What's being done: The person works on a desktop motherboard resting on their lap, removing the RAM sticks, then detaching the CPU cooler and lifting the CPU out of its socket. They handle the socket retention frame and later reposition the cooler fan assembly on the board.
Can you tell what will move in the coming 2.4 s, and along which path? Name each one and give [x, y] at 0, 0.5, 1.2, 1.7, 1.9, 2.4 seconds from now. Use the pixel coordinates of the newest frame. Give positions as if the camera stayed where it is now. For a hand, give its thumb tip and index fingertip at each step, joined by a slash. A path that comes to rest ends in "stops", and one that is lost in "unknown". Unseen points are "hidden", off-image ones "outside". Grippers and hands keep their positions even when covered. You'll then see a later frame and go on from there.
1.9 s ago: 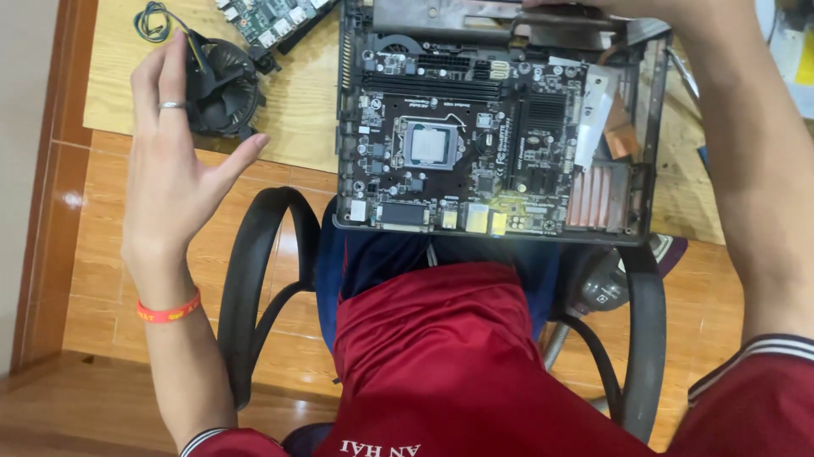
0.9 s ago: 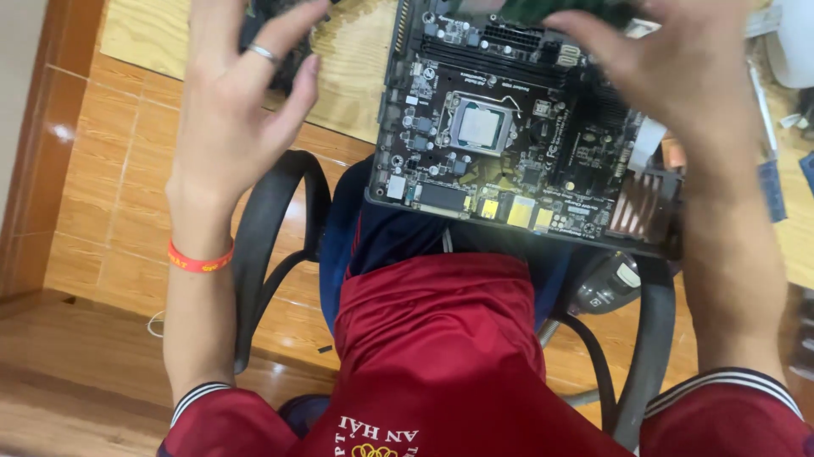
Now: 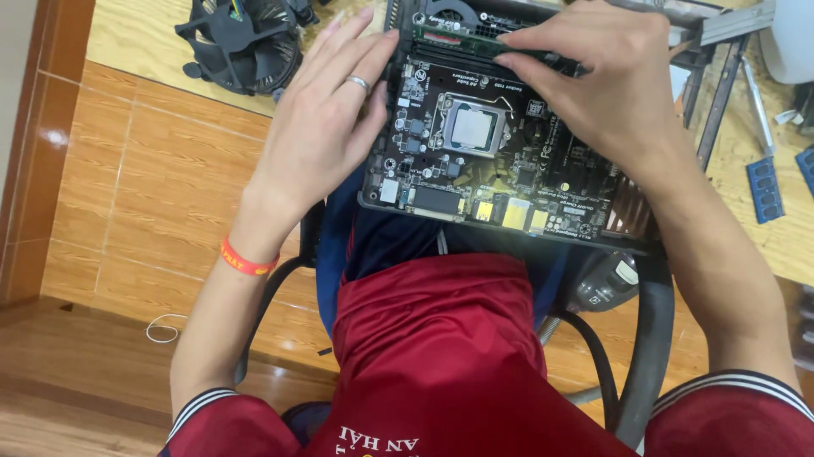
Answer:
left hand: [381, 87]/[394, 35] [380, 90]/[393, 36] [386, 100]/[398, 46] [387, 105]/[396, 54] stops

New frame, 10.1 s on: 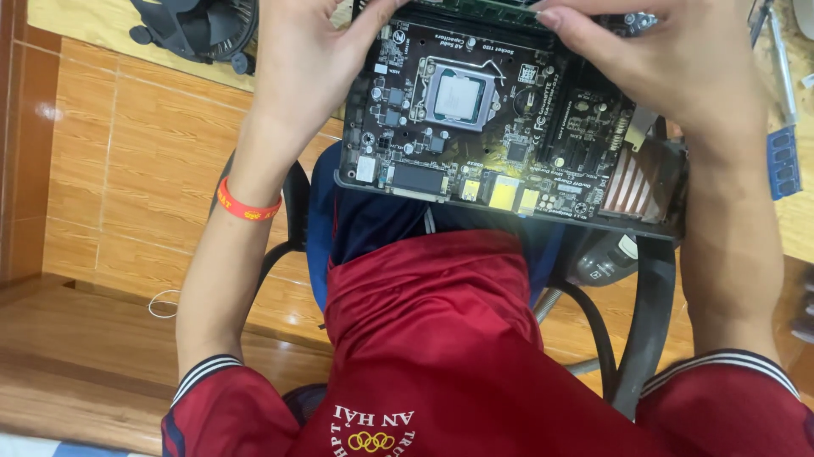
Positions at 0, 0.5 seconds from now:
right hand: [577, 31]/[568, 9] [555, 41]/[542, 18]

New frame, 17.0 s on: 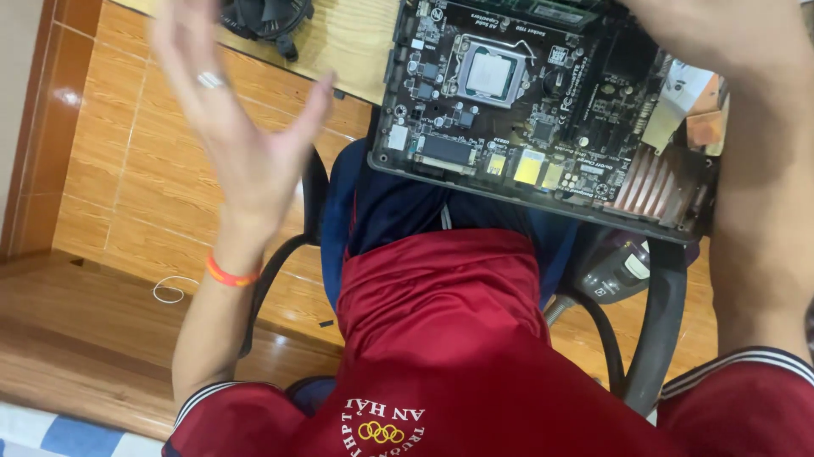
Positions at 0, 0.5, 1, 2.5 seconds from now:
black CPU cooler fan with heatsink: [263, 10] [259, 19] [344, 39] [396, 73]
left hand: [326, 96]/[233, 7] [312, 24]/outside [319, 62]/outside [432, 151]/[321, 27]

